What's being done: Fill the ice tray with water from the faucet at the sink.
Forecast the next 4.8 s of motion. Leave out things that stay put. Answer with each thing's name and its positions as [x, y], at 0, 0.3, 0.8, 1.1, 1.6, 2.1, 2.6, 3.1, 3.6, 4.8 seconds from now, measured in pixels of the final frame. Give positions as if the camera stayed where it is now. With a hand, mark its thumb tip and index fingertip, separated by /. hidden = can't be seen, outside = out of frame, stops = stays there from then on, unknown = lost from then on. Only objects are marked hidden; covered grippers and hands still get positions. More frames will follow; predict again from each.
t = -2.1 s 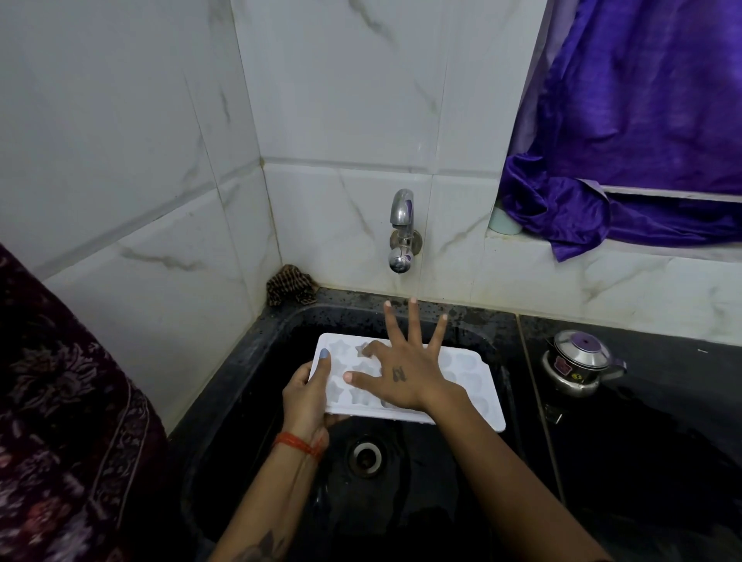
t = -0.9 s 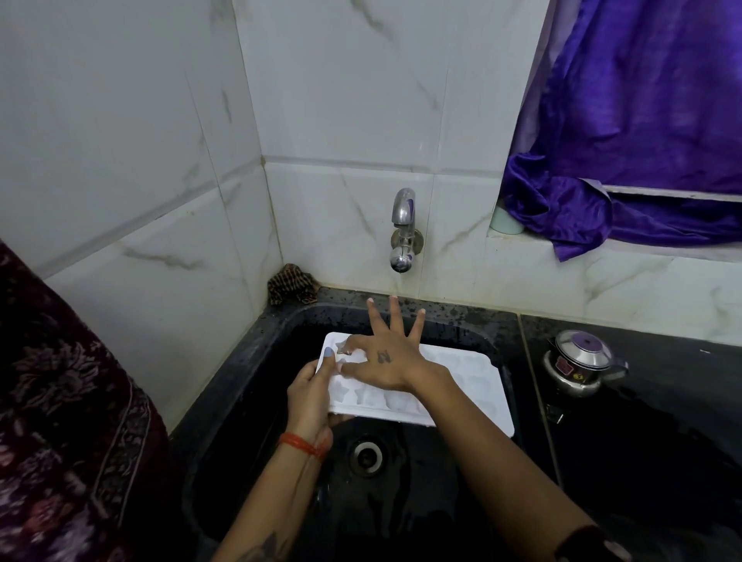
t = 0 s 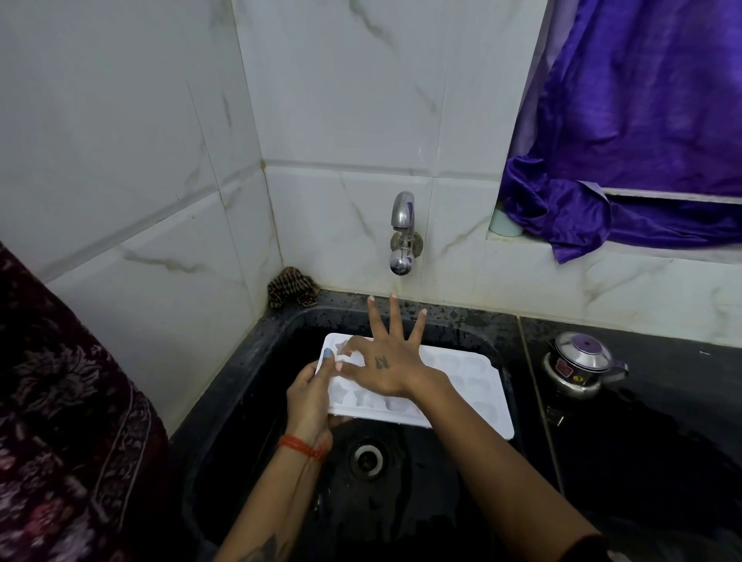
white ice cube tray: [414, 384] [411, 378] [401, 376] [390, 369] [386, 365] [384, 365] [385, 366] [386, 367] [387, 367] [391, 371]
left hand: [334, 348]/[344, 359] [331, 346]/[340, 354] [324, 344]/[333, 353] [312, 341]/[320, 351] [307, 339]/[316, 349] [307, 338]/[314, 351] [307, 338]/[314, 351] [309, 341]/[317, 352] stops
right hand: [330, 362]/[339, 356] [330, 351]/[331, 346] [355, 352]/[358, 342] [434, 358]/[442, 355] [439, 363]/[433, 364] [433, 361]/[431, 359] [438, 364]/[439, 369] [432, 365]/[438, 376] [435, 356]/[430, 361] [420, 363]/[418, 371]

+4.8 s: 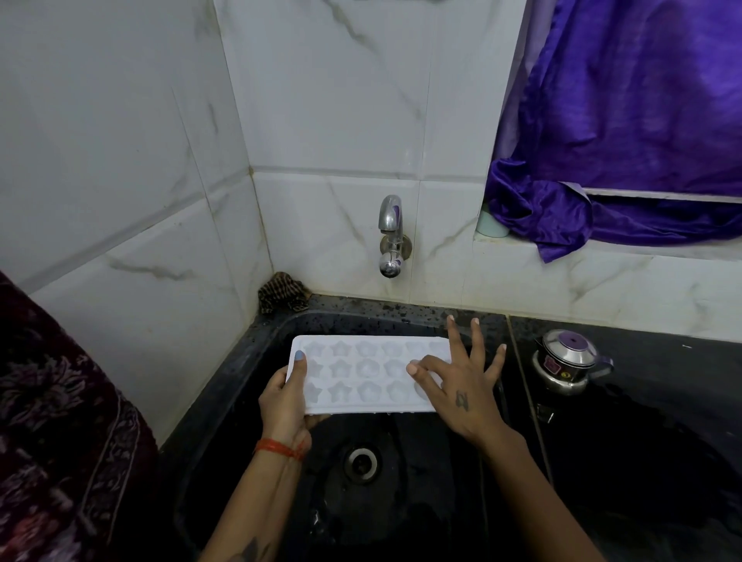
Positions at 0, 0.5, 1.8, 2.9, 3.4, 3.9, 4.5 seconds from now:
right hand: [410, 363]/[408, 372] [406, 367]/[403, 368] [412, 361]/[406, 380] [382, 377]/[391, 374] [374, 375]/[383, 370] [377, 373]/[391, 375] [377, 369]/[391, 358]

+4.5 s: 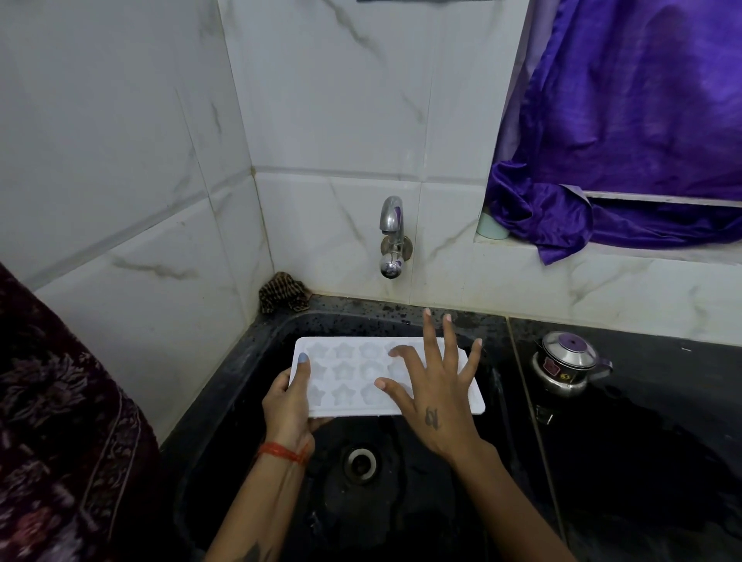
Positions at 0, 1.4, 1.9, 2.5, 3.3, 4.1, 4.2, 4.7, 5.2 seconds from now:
white ice cube tray: [386, 375] [392, 378] [391, 381] [396, 383] [403, 382] stops
left hand: [308, 350]/[315, 360] [314, 349]/[322, 361] [315, 352]/[321, 365] [321, 354]/[331, 364] [326, 352]/[336, 365] [323, 350]/[334, 361] stops
right hand: [378, 369]/[391, 359] [363, 374]/[380, 387] [363, 379]/[366, 375] [338, 386]/[342, 369] [336, 386]/[345, 368] [338, 377]/[354, 380] [338, 377]/[355, 372] [316, 386]/[319, 370] [318, 384]/[318, 364]

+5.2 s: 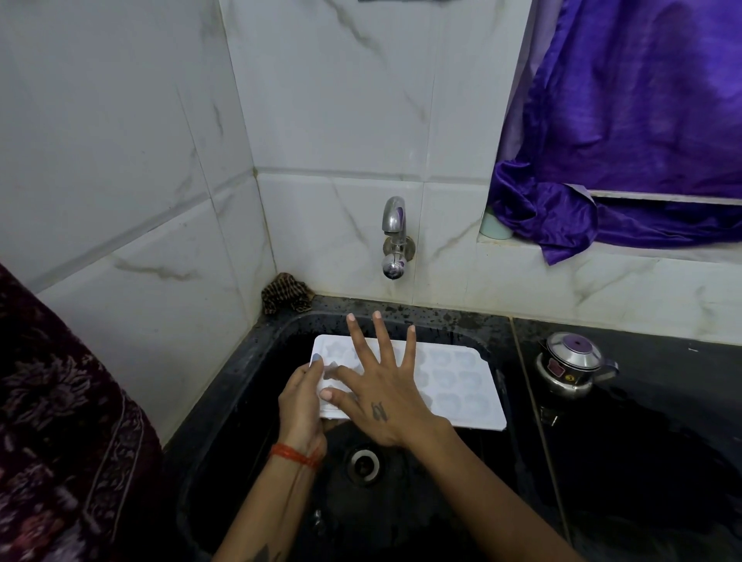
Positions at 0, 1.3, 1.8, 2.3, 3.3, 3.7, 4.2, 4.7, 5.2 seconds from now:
white ice cube tray: [405, 381] [383, 368] [376, 364] [376, 362] [377, 363] [381, 364] stops
left hand: [323, 357]/[336, 364] [305, 347]/[313, 354] [298, 342]/[305, 352] [299, 342]/[306, 350] [298, 343]/[305, 352] [302, 345]/[310, 353] stops
right hand: [320, 386]/[320, 366] [418, 369]/[433, 357] [434, 381]/[433, 376] [432, 381]/[435, 375] [436, 385]/[434, 380] [439, 385]/[440, 378] [439, 383]/[441, 370] [421, 390]/[420, 386] [419, 383]/[420, 373]

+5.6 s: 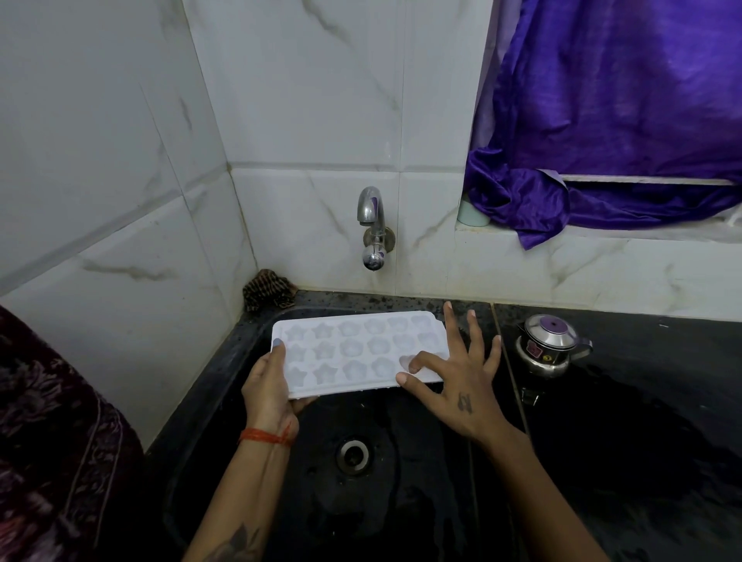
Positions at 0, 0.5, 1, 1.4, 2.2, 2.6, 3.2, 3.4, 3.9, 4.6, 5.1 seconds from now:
white ice cube tray: [364, 352] [365, 355] [365, 355] [368, 355] [369, 355] [371, 358] [370, 358] [371, 358] [375, 357] stops
right hand: [399, 374]/[410, 375] [397, 380]/[399, 380] [398, 373]/[409, 373] [380, 375]/[389, 366] [376, 379]/[380, 369] [375, 385]/[381, 382] [374, 384]/[374, 376] [376, 387]/[386, 386] [355, 380]/[364, 379] [358, 379]/[365, 382] [353, 386]/[359, 391]

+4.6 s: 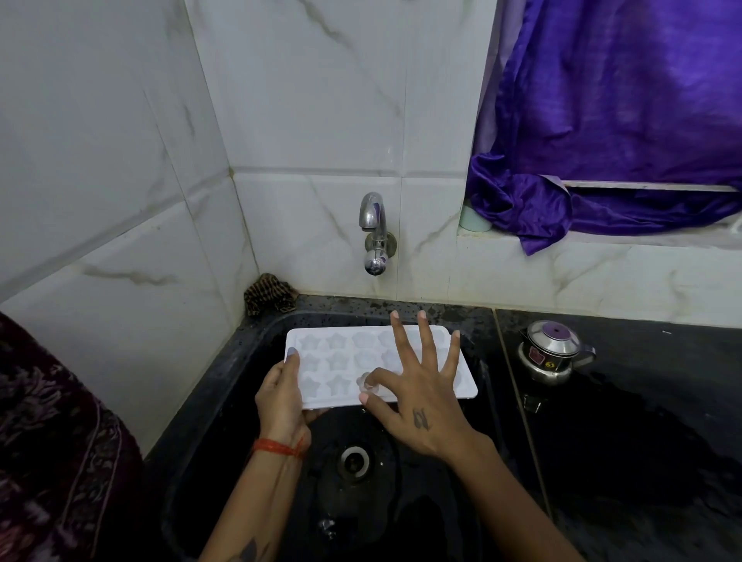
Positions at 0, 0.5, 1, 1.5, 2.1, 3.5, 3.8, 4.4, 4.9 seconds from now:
left hand: [297, 344]/[306, 351] [299, 348]/[306, 354] [297, 348]/[307, 355] [299, 350]/[309, 358] [304, 351]/[314, 357] [304, 353]/[315, 360] [304, 352]/[316, 358] [307, 353]/[319, 357] [309, 351]/[321, 353]
right hand: [359, 386]/[367, 389] [355, 393]/[361, 398] [357, 393]/[357, 391] [361, 391]/[365, 376] [329, 395]/[330, 392] [331, 398]/[334, 395] [335, 397]/[342, 398] [311, 396]/[308, 397] [316, 396]/[324, 402]

